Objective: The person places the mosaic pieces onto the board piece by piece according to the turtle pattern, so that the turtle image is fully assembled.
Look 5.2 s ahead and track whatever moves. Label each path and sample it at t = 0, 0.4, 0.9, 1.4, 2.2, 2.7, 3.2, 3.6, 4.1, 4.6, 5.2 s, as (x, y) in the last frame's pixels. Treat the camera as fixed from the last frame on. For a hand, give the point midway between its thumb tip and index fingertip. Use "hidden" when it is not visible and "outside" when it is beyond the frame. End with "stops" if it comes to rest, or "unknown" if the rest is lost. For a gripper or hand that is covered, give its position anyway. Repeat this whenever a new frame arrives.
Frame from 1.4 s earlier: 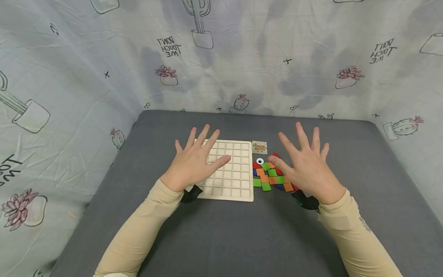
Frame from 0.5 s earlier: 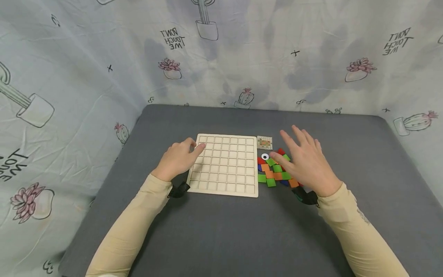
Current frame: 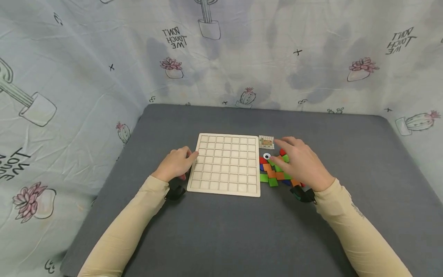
white eye tile: (267, 156) (267, 156) (265, 154) (265, 154) (234, 146) (212, 143) (201, 144) stops
right hand: (271, 152) (262, 157) (262, 157) (262, 157) (230, 150) (208, 145) (196, 145) (197, 146) (200, 147) (222, 152) (250, 159)

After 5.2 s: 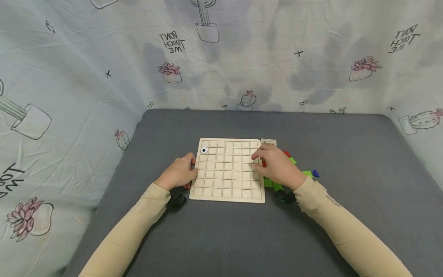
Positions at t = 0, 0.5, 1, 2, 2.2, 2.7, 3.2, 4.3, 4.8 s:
red quarter-circle tile: (287, 153) (287, 153) (287, 153) (285, 155) (287, 155) (295, 156) (297, 156) (245, 149) (222, 147)
right hand: (253, 164) (271, 164) (282, 159) (285, 160) (287, 159) (292, 158) (292, 159) (239, 151) (216, 149)

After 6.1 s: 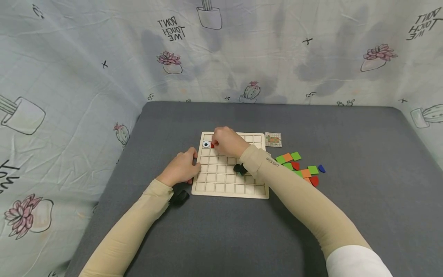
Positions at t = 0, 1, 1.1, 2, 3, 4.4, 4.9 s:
green square tile: (296, 156) (296, 156) (296, 156) hidden (296, 155) (291, 153) (263, 152)
right hand: (213, 145) (230, 150) (234, 151) (275, 155) (293, 158) (286, 156) (258, 155)

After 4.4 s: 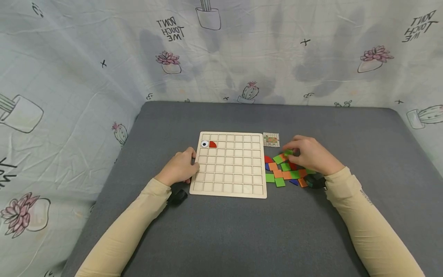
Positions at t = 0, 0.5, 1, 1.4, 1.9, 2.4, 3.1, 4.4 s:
green square tile: (289, 153) (261, 152) (236, 149) (219, 149) (205, 148) stops
right hand: (284, 156) (256, 155) (232, 152) (213, 152) (200, 151) (198, 152) (203, 154) (260, 152)

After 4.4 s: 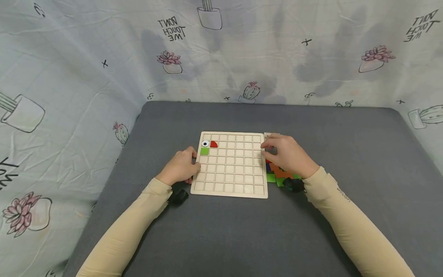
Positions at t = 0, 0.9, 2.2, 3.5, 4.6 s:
green square tile: (279, 159) (279, 159) (280, 159) (228, 150) (214, 150)
right hand: (261, 152) (275, 159) (274, 162) (223, 152) (207, 152)

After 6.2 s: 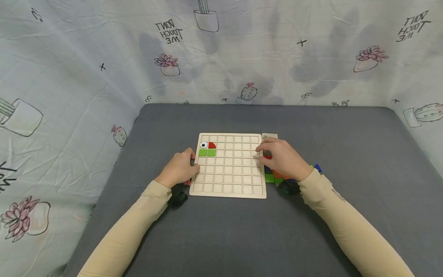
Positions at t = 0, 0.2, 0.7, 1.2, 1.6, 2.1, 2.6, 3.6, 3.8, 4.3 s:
green square tile: (269, 178) (269, 178) (269, 178) (269, 177) (270, 177) (256, 171) (227, 160) (210, 159) stops
right hand: (256, 156) (262, 158) (264, 164) (266, 178) (265, 181) (251, 176) (222, 164) (205, 162) (207, 164) (215, 161)

